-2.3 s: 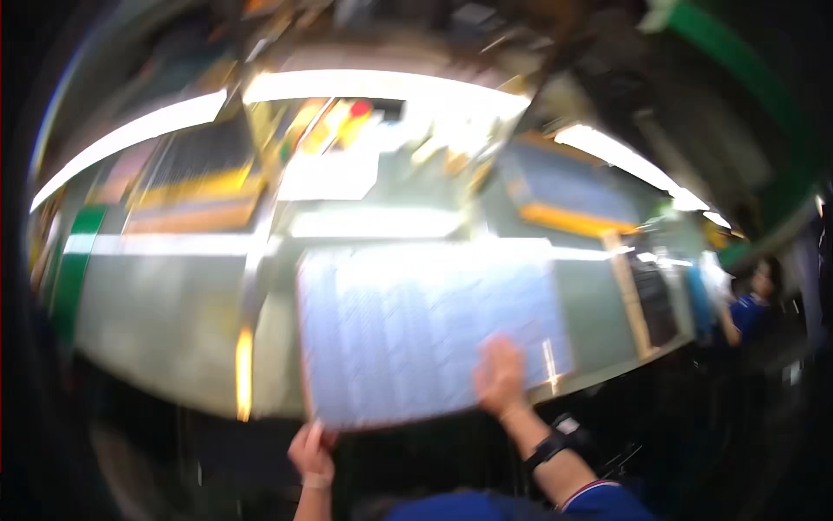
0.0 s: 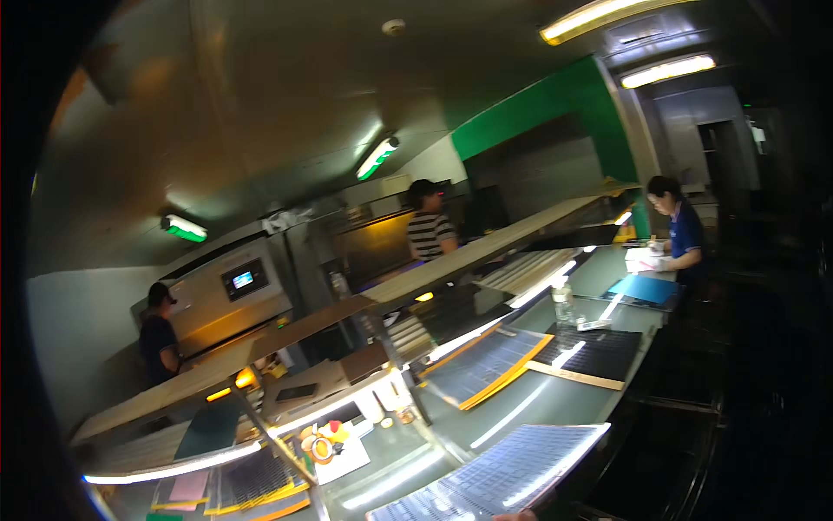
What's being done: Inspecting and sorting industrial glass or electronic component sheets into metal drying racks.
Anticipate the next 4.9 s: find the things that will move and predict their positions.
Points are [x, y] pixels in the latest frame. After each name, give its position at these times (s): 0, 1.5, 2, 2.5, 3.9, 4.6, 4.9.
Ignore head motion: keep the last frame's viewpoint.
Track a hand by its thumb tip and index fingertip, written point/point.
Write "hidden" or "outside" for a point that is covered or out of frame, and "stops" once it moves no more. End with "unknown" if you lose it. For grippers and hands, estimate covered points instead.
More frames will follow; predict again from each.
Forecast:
pale translucent patterned film sheet: [501, 479] [190, 395] [181, 395] stops
black circuit-patterned film: hidden hidden [443, 306] [457, 307] [480, 493] outside outside
blue panel with faint circuit imprint: hidden hidden hidden hidden [484, 494] outside outside
grid-patterned film sheet: hidden hidden hidden hidden [470, 476] outside outside
left hand: outside [185, 416]/[184, 414] outside outside/[441, 520] outside outside outside
right hand: outside [510, 473]/[511, 460] [455, 388]/[455, 375] [439, 341]/[449, 327] outside outside outside

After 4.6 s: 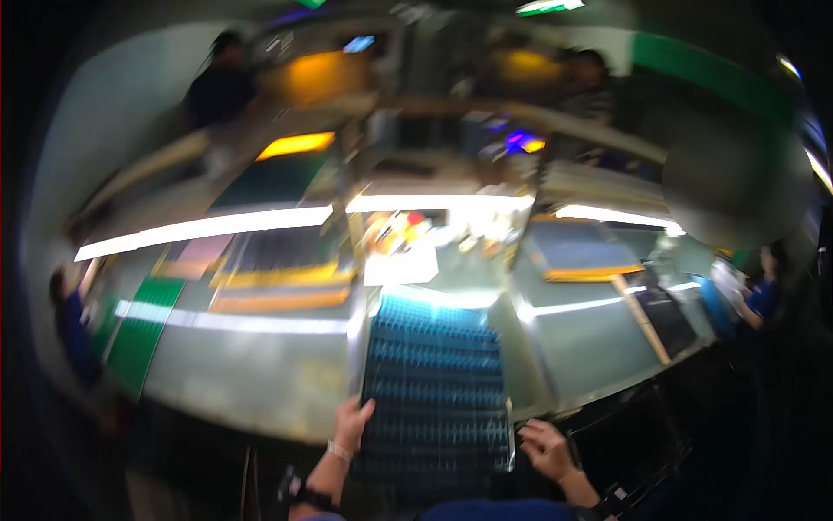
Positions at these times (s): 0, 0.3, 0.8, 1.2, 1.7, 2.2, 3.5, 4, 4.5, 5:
black circuit-patterned film: [433, 404] [363, 405] [317, 370] [327, 341] stops
blue panel with faint circuit imprint: [433, 404] [363, 405] [318, 371] [340, 342] hidden hidden hidden hidden hidden hidden
grid-patterned film sheet: [435, 371] [360, 380] [322, 350] [346, 325] hidden hidden hidden hidden hidden hidden
left hand: [372, 404]/[374, 400] [299, 413]/[300, 407] [313, 397]/[295, 381] [386, 409]/[375, 387] [498, 421]/[496, 397] [626, 493]/[623, 490] outside unknown
right hand: [526, 445]/[524, 432] [518, 440]/[515, 427] [511, 460]/[508, 448] [542, 494]/[541, 484] outside outside unknown

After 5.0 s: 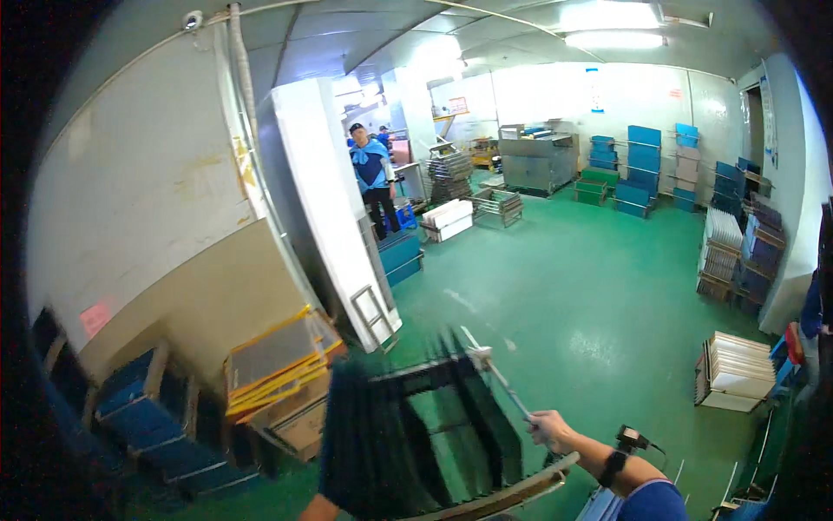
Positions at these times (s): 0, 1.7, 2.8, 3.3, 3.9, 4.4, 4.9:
metal rack of dark blue panels: [429, 436] [423, 268] hidden hidden hidden hidden hidden
left hand: [408, 495]/[416, 488] [412, 313]/[414, 312] [538, 426]/[539, 432] outside unknown
right hand: [528, 417]/[523, 422] [459, 331]/[461, 333] [436, 501]/[436, 507] outside unknown

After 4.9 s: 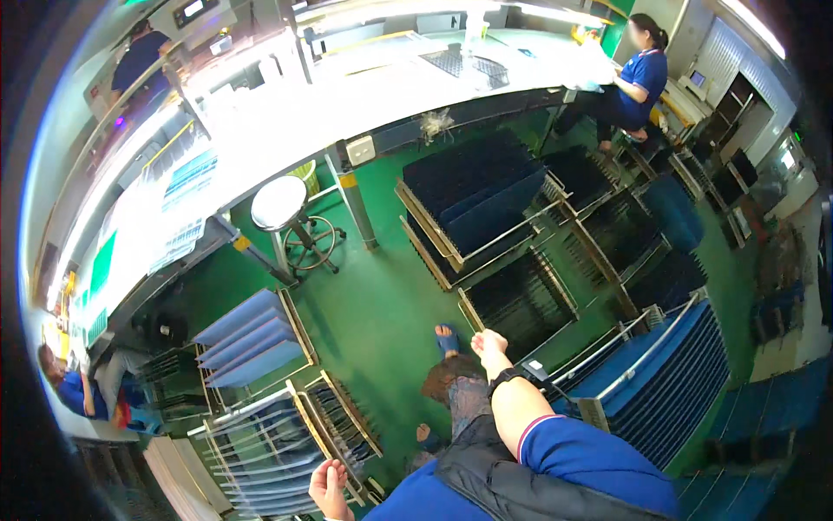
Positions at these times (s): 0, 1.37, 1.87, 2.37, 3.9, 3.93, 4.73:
plain blue panel: hidden hidden hidden [345, 69] [282, 132] [283, 130] [287, 65]
left hand: [331, 468]/[330, 460] [386, 265]/[387, 267] [368, 200]/[370, 202] [236, 209]/[229, 203] [231, 190]/[240, 193] [232, 188]/[241, 190] [230, 237]/[221, 225]
right hand: [483, 331]/[482, 328] [529, 283]/[529, 291] unknown

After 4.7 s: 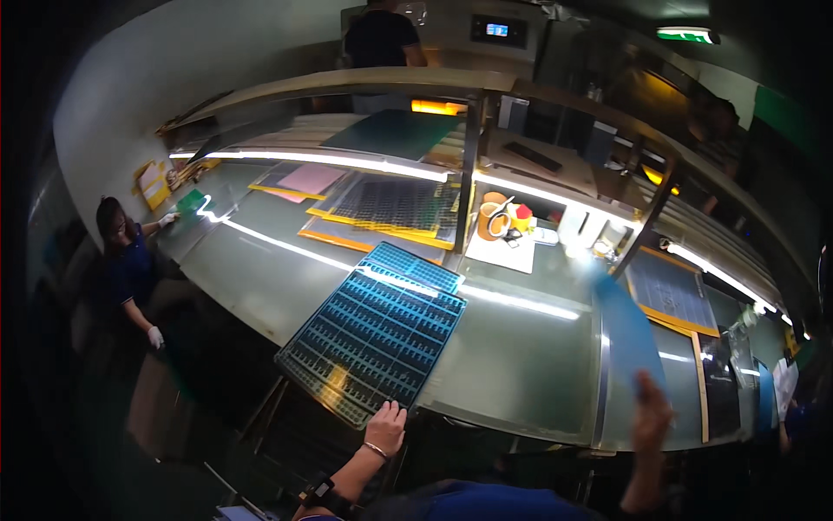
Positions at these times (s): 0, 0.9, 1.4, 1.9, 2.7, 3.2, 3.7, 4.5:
black circuit-patterned film: [371, 341] [349, 354] [347, 335] [481, 338] [490, 401] [545, 354] [526, 371] [527, 370]
plain blue panel: [627, 332] [527, 377] stops
left hand: [397, 433]/[396, 413] [379, 431]/[382, 424] [401, 405]/[395, 390] [391, 379]/[401, 376] [418, 428]/[420, 420] [479, 376]/[474, 343] [450, 417]/[467, 393] [444, 425]/[468, 393]
right hand: [636, 390]/[633, 379] [430, 406]/[419, 382] [370, 341]/[364, 340] [492, 413]/[479, 394] [565, 440]/[560, 436] [607, 399]/[606, 393] [596, 413]/[597, 408] [595, 416]/[597, 413]

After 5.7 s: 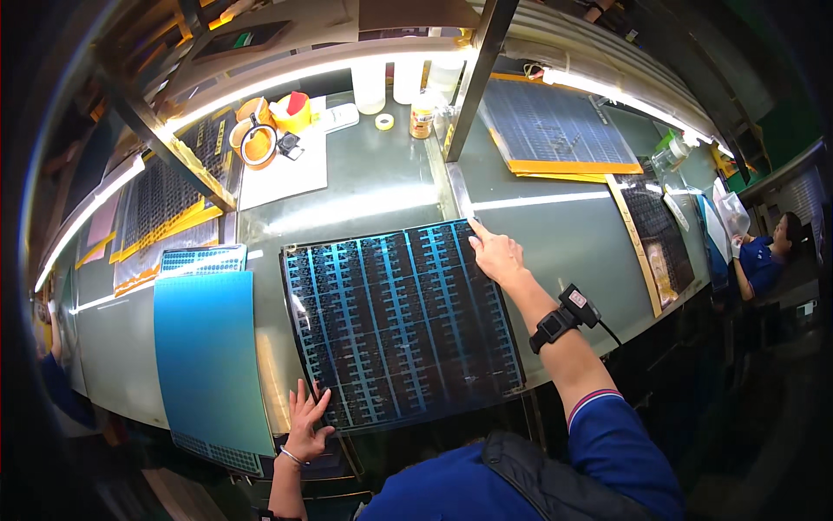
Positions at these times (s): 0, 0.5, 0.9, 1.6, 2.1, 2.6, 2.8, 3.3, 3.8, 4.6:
black circuit-patterned film: [401, 326] [402, 326] [404, 324] [399, 322] [403, 324] [405, 327] [400, 324] [400, 324] [372, 362] [152, 379]
blue panel with faint circuit imprint: [211, 358] [211, 358] [211, 358] [211, 358] [211, 358] [211, 358] [211, 358] [211, 358] [211, 358] [433, 301]
plain blue panel: [401, 328] [401, 328] [401, 328] [401, 328] [401, 328] [401, 328] [401, 328] [401, 328] [372, 369] [150, 387]
right hand: [475, 239]/[474, 220] [475, 240]/[475, 220] [461, 246]/[476, 219] [491, 350]/[511, 290] [506, 387]/[530, 325] [456, 278]/[465, 240] [472, 269]/[486, 235] [506, 407]/[512, 353] [538, 349]/[530, 351] [387, 396]/[385, 356]

